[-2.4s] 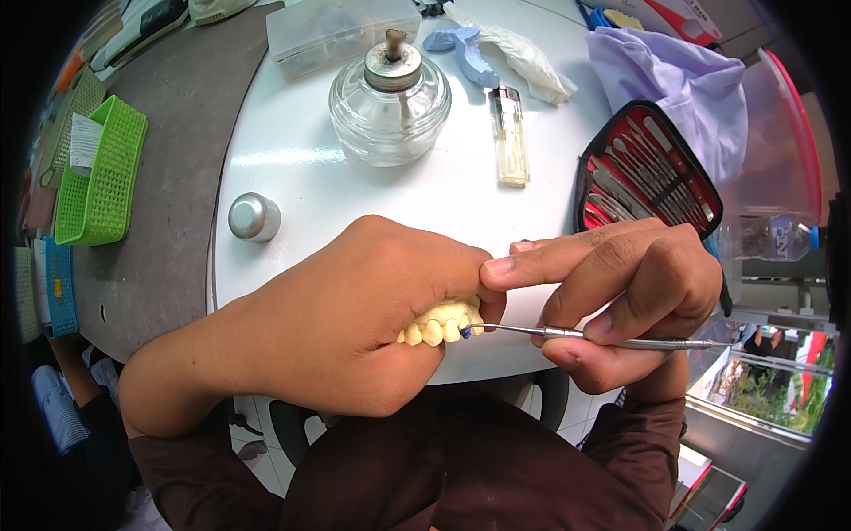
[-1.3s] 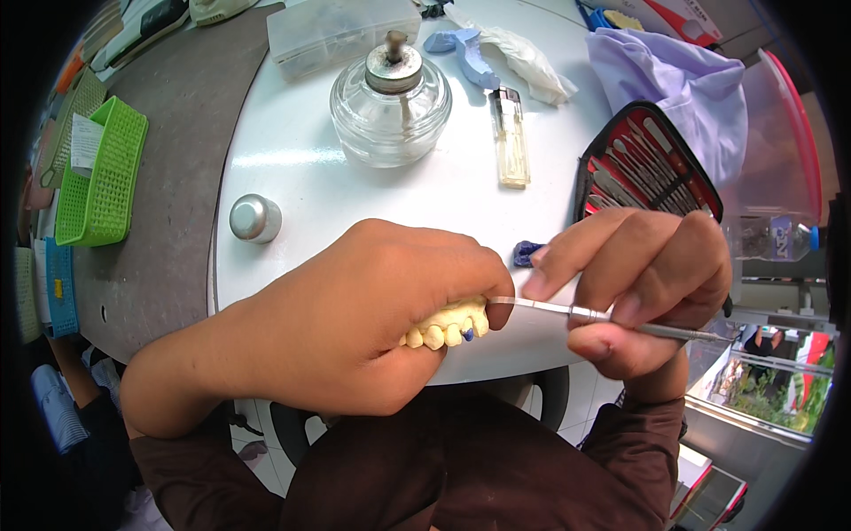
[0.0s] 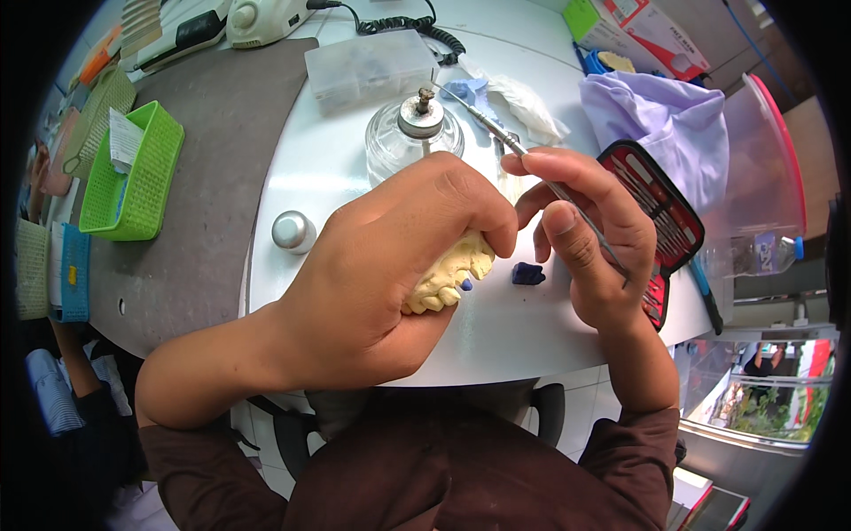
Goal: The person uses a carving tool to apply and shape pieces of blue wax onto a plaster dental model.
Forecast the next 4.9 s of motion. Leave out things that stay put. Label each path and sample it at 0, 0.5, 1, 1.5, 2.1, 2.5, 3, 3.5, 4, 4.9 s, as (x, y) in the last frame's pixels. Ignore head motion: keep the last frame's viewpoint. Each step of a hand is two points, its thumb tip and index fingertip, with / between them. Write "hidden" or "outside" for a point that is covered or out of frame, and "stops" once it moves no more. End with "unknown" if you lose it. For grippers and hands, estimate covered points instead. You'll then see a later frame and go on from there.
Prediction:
yellow plaster dental model: (449, 275) (449, 297) (467, 290) (444, 265) (458, 271) (462, 270) (475, 292) (479, 296) (481, 301) (476, 292)
metal wax carving tool: (545, 177) (543, 183) (549, 189) (562, 348) (555, 356) (635, 358) (594, 334) (591, 334) (591, 331) (576, 348)
left hand: (427, 275)/(505, 246) (431, 305)/(494, 281) (455, 331)/(492, 269) (449, 300)/(449, 248) (460, 298)/(455, 253) (467, 296)/(455, 252) (490, 332)/(470, 270) (494, 339)/(473, 279) (497, 342)/(473, 284) (496, 330)/(471, 274)
right hand: (547, 217)/(529, 163) (538, 214)/(520, 164) (540, 217)/(530, 170) (552, 347)/(574, 357) (544, 340)/(567, 363) (595, 356)/(634, 341) (565, 346)/(615, 309) (551, 323)/(603, 312) (558, 320)/(609, 310) (522, 337)/(582, 329)

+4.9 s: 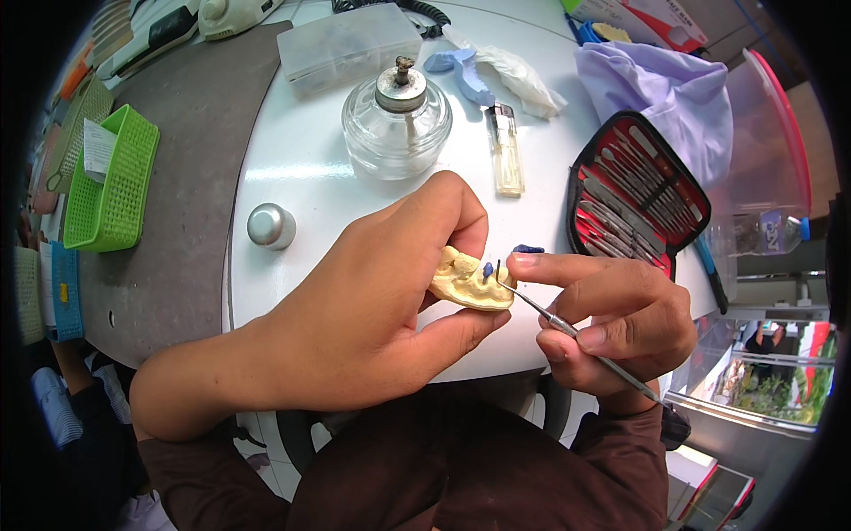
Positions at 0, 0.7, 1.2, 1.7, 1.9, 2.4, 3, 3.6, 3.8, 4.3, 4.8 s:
metal wax carving tool: (585, 344) (579, 346) (580, 346) (575, 345) (583, 344) (582, 346) (627, 147) (536, 145) (532, 146) stops
left hand: (495, 323)/(464, 264) (493, 319)/(458, 265) (493, 325)/(458, 265) (491, 320)/(456, 267) (483, 314)/(456, 267) (484, 315)/(459, 268) (486, 318)/(447, 263) (492, 328)/(459, 277) (490, 326)/(457, 276) (487, 326)/(448, 277) (483, 328)/(448, 277)
right hand: (524, 331)/(593, 323) (522, 337)/(584, 329) (525, 337)/(588, 334) (531, 341)/(587, 334) (521, 337)/(591, 332) (538, 335)/(583, 329) (614, 160)/(575, 84) (510, 165)/(512, 129) (518, 165)/(510, 130) (506, 166)/(504, 127) (510, 168)/(507, 130)

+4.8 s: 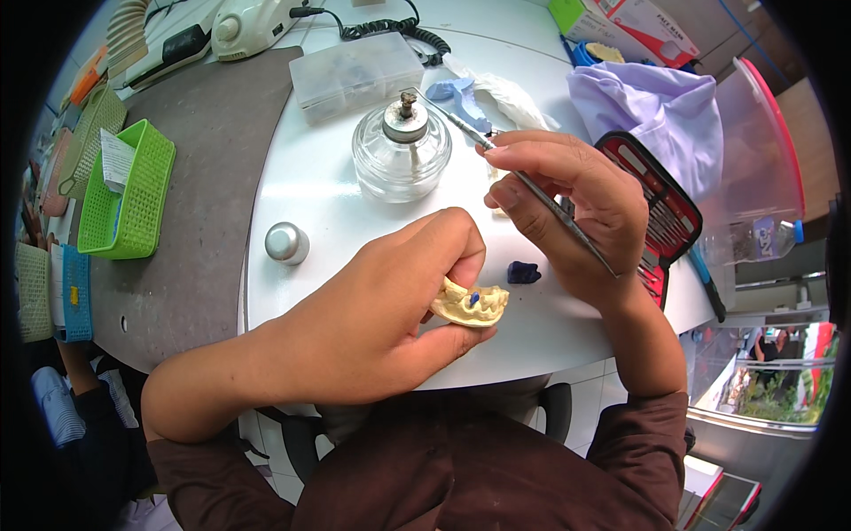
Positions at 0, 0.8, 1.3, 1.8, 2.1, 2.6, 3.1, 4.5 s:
yellow plaster dental model: (469, 305) (458, 290) (463, 332) (463, 358) (465, 357) (469, 360) (470, 362) (479, 295)
metal wax carving tool: (521, 177) (556, 354) (643, 342) (606, 318) (600, 327) (592, 332) (595, 331) (552, 164)
left hand: (479, 335)/(447, 289) (463, 316)/(438, 279) (454, 369)/(454, 314) (457, 402)/(518, 324) (453, 394)/(510, 328) (459, 393)/(509, 335) (458, 391)/(512, 335) (472, 339)/(510, 271)
right hand: (501, 191)/(497, 158) (540, 333)/(567, 360) (619, 377)/(665, 327) (612, 330)/(633, 288) (579, 353)/(628, 302) (566, 360)/(624, 310) (570, 359)/(619, 313) (530, 165)/(541, 143)

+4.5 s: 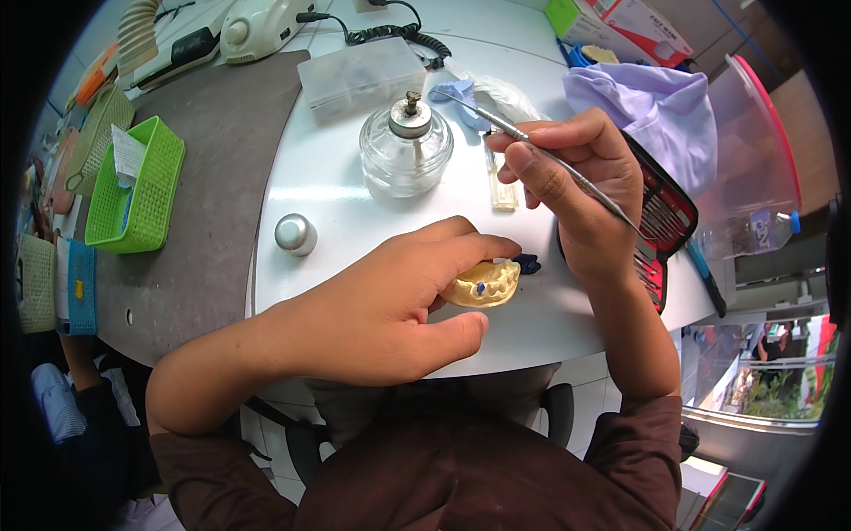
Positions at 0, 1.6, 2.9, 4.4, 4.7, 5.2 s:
yellow plaster dental model: (481, 284) (441, 275) (459, 322) (451, 348) stops
metal wax carving tool: (548, 157) (583, 335) (619, 278) (602, 313) stops
left hand: (475, 325)/(511, 261) (423, 308)/(479, 253) (493, 378)/(492, 313) (469, 418)/(488, 343) stops
right hand: (526, 158)/(537, 138) (560, 314)/(592, 330) (582, 294)/(619, 263) (554, 330)/(587, 311) stops

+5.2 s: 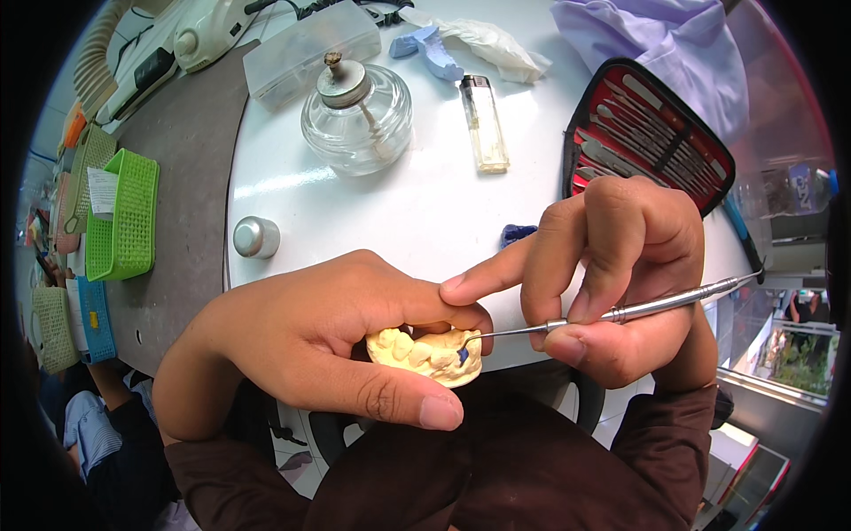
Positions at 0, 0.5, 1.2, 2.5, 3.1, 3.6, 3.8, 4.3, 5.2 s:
yellow plaster dental model: (425, 354) (432, 339) (444, 318) (431, 316) (431, 308) (436, 307) (437, 305) (420, 331) (410, 323)
metal wax carving tool: (617, 315) (627, 181) (507, 104) (641, 266) (601, 325) (595, 326) (595, 326) (668, 253) (626, 303)
left hand: (438, 442)/(483, 338) (458, 408)/(479, 331) (480, 368)/(475, 327) (476, 369)/(472, 314) (475, 363)/(467, 309) (465, 364)/(474, 295) (472, 374)/(481, 284) (452, 413)/(488, 326) (432, 358)/(477, 346)
right hand: (549, 340)/(597, 311) (612, 189)/(583, 137) (529, 126)/(484, 76) (602, 319)/(671, 287) (569, 295)/(603, 307) (565, 293)/(596, 308) (565, 295)/(595, 306) (668, 296)/(690, 216) (564, 327)/(615, 292)

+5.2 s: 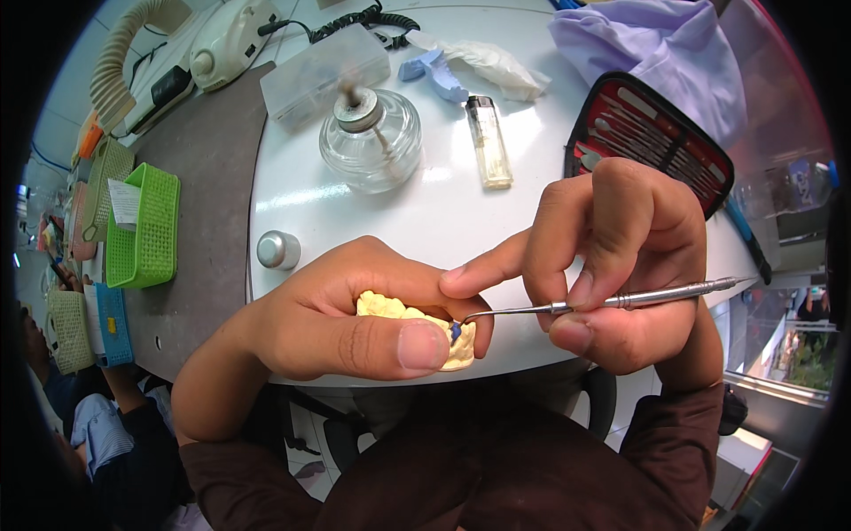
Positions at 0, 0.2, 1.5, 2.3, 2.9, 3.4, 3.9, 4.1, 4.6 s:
yellow plaster dental model: (419, 324) (419, 323) (418, 327) (418, 325) (422, 325) (424, 332) (423, 331) (422, 333) (419, 341)
metal wax carving tool: (612, 303) (610, 304) (613, 308) (614, 280) (547, 122) (508, 128) (509, 126) (514, 127) (648, 216)
left hand: (437, 352)/(481, 347) (441, 350)/(477, 354) (445, 352)/(478, 357) (451, 353)/(481, 353) (449, 369)/(482, 345) (455, 384)/(489, 352) (461, 387)/(492, 352) (451, 385)/(489, 349) (453, 386)/(466, 341)
right hand: (556, 326)/(601, 293) (551, 326)/(596, 293) (552, 324)/(598, 300) (569, 313)/(613, 251) (540, 134)/(491, 84) (498, 141)/(452, 87) (504, 140)/(456, 88) (505, 143)/(460, 92) (577, 241)/(629, 218)

